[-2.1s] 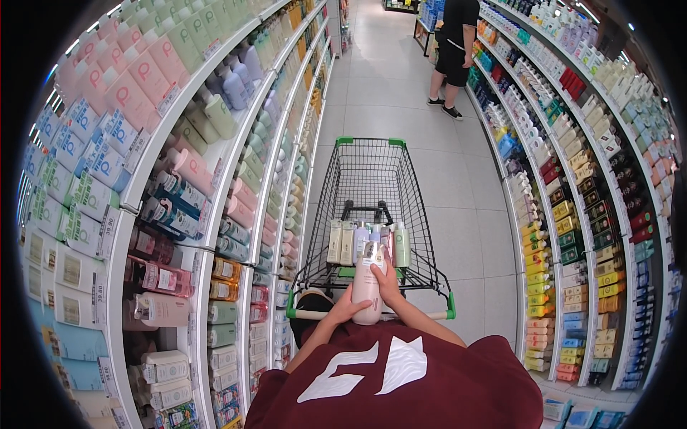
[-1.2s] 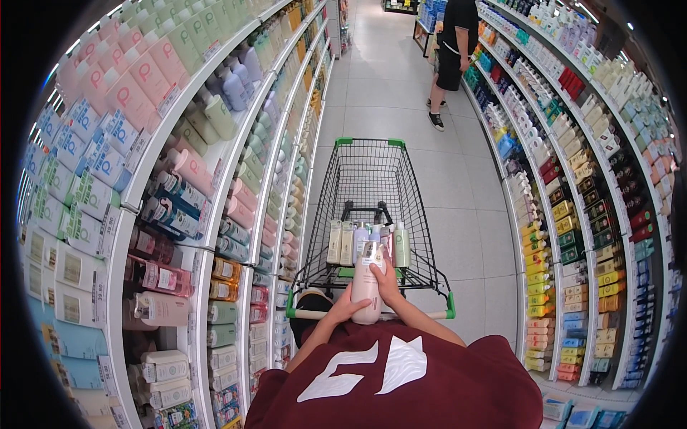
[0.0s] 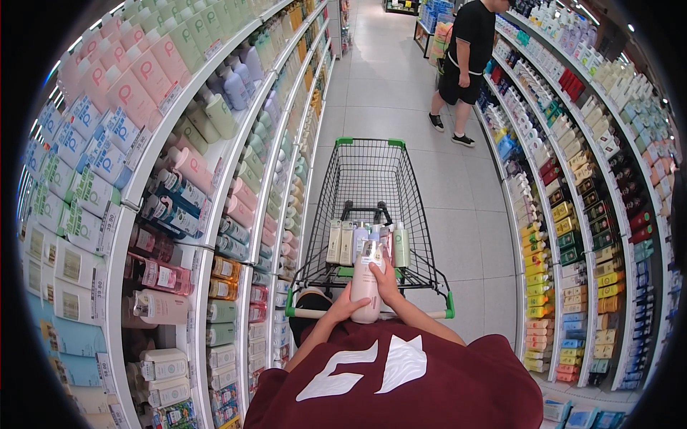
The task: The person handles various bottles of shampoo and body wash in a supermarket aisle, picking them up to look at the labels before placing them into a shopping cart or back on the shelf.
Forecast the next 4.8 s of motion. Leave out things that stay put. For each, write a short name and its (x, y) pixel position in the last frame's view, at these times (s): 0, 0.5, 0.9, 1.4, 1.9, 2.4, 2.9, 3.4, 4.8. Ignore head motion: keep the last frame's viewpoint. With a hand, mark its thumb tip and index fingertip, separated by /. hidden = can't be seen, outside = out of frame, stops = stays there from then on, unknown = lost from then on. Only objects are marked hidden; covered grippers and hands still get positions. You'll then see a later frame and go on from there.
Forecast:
pale pink bottle with white pump: (367, 285) (367, 285) (366, 284) (363, 277) (382, 285) (390, 289) stops
right hand: (371, 264)/(371, 261) (371, 264)/(371, 261) (371, 264)/(371, 262) (367, 272)/(376, 256) (400, 265)/(373, 260) (413, 261)/(374, 259) stops

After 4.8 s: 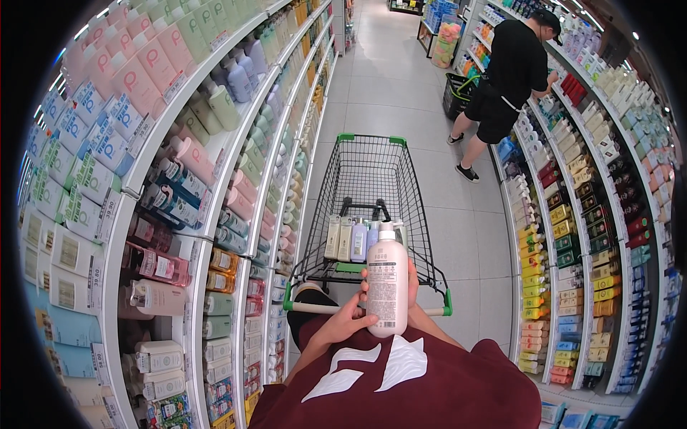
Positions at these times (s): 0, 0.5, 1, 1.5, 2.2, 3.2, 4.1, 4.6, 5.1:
pale pink bottle with white pump: (388, 284) (387, 284) (386, 284) (386, 284) (385, 284) (385, 283) (385, 283) (385, 283) (372, 280)
left hand: (375, 317)/(372, 291) (375, 317)/(372, 292) (374, 317)/(373, 292) (374, 316)/(371, 292) (374, 317)/(373, 293) (375, 315)/(373, 294) (375, 315)/(372, 295) (375, 315)/(372, 295) (372, 313)/(357, 274)
right hand: (408, 257)/(372, 257) (409, 257)/(371, 258) (408, 257)/(371, 258) (407, 257)/(370, 258) (407, 256)/(369, 259) (406, 256)/(368, 259) (407, 256)/(368, 259) (407, 256)/(368, 259) (385, 272)/(382, 250)

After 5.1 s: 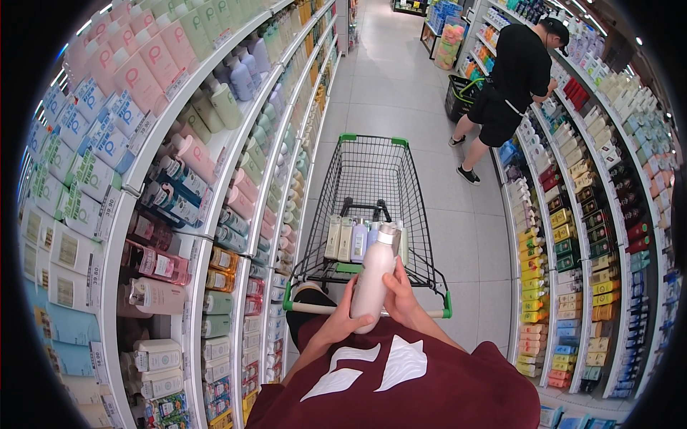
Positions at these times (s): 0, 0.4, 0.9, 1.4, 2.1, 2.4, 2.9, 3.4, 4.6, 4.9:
pale pink bottle with white pump: (372, 282) (360, 287) (349, 292) (349, 293) (345, 300) (347, 301) (347, 298) (350, 300) (167, 319) (167, 325)
left hand: (372, 315)/(358, 275) (352, 315)/(360, 288) (324, 312)/(367, 296) (325, 314)/(365, 297) unknown
right hand: (386, 274)/(383, 252) (371, 288)/(381, 250) (371, 291)/(370, 255) (369, 291)/(368, 256) (364, 298)/(361, 262) (366, 300)/(364, 264) (366, 297)/(366, 261) (353, 304)/(354, 275) (168, 342)/(160, 292) (167, 347)/(161, 302)

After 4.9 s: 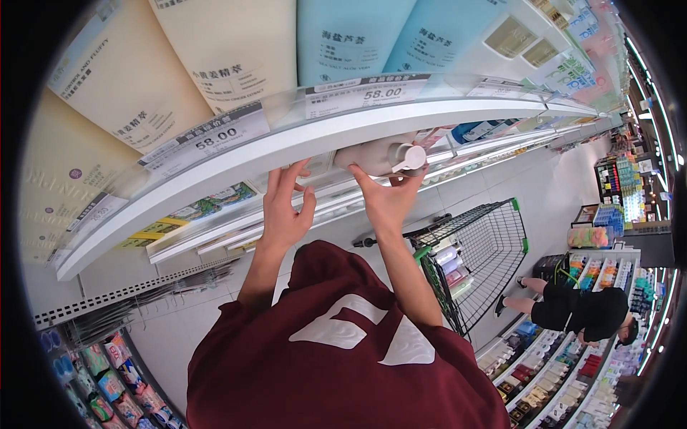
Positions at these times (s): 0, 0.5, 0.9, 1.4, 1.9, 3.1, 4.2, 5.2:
pale pink bottle with white pump: (378, 157) (369, 157) (369, 155) (361, 151) (359, 144) stops
left hand: (305, 190)/(309, 156) (309, 190)/(314, 165) (307, 190)/(316, 172) (305, 188)/(314, 171) (305, 187)/(314, 171) (301, 187)/(312, 170) (452, 268)/(448, 265) (436, 272)/(428, 270)
right hand: (352, 168)/(410, 143) (343, 158)/(398, 138) (347, 152)/(381, 136) (341, 148)/(381, 124) (398, 150)/(439, 132) (378, 149)/(411, 135) (453, 311)/(456, 313) (456, 270)/(461, 273)

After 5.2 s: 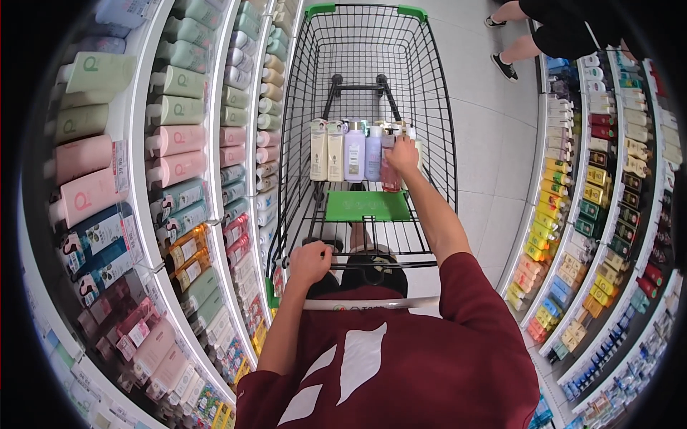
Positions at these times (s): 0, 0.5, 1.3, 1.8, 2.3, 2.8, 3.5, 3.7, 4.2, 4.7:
clear pink bottle with black pump: (391, 168) (390, 168) (381, 162) (374, 174) (380, 190) (346, 223) (341, 230) (349, 232) (353, 231) (349, 226)
left hand: (329, 248)/(324, 252) (329, 251)/(327, 252) (328, 250)/(326, 251) (331, 240)/(328, 243) (331, 217)/(330, 217) (326, 212)/(328, 203) (336, 261)/(328, 235) (339, 263)/(332, 232) (346, 264)/(338, 242) (339, 262)/(330, 242)
right hand: (386, 152)/(399, 142) (386, 145)/(396, 142) (371, 155)/(381, 141) (370, 176)/(370, 163) (375, 194)/(381, 171) (350, 212)/(359, 193) (355, 194)/(356, 187) (367, 192)/(366, 186) (372, 197)/(367, 188) (379, 187)/(360, 181)

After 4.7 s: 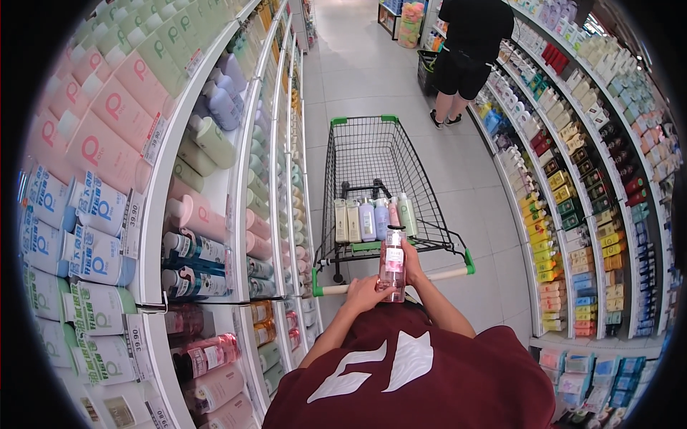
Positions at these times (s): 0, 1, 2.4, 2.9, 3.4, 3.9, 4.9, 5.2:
clear pink bottle with black pump: (393, 266) (391, 267) (391, 267) (391, 267) (388, 267) (383, 249) (380, 259) (353, 269)
left hand: (394, 290)/(382, 285) (392, 292)/(379, 288) (392, 291)/(378, 288) (391, 290)/(377, 289) (381, 289)/(379, 275) (381, 300)/(369, 264) (373, 308)/(363, 274) (359, 304)/(349, 278)
right hand: (404, 239)/(390, 242) (400, 240)/(387, 244) (400, 239)/(386, 244) (401, 239)/(386, 244) (400, 241)/(394, 240) (409, 237)/(388, 220) (394, 261)/(385, 223) (385, 278)/(371, 235)

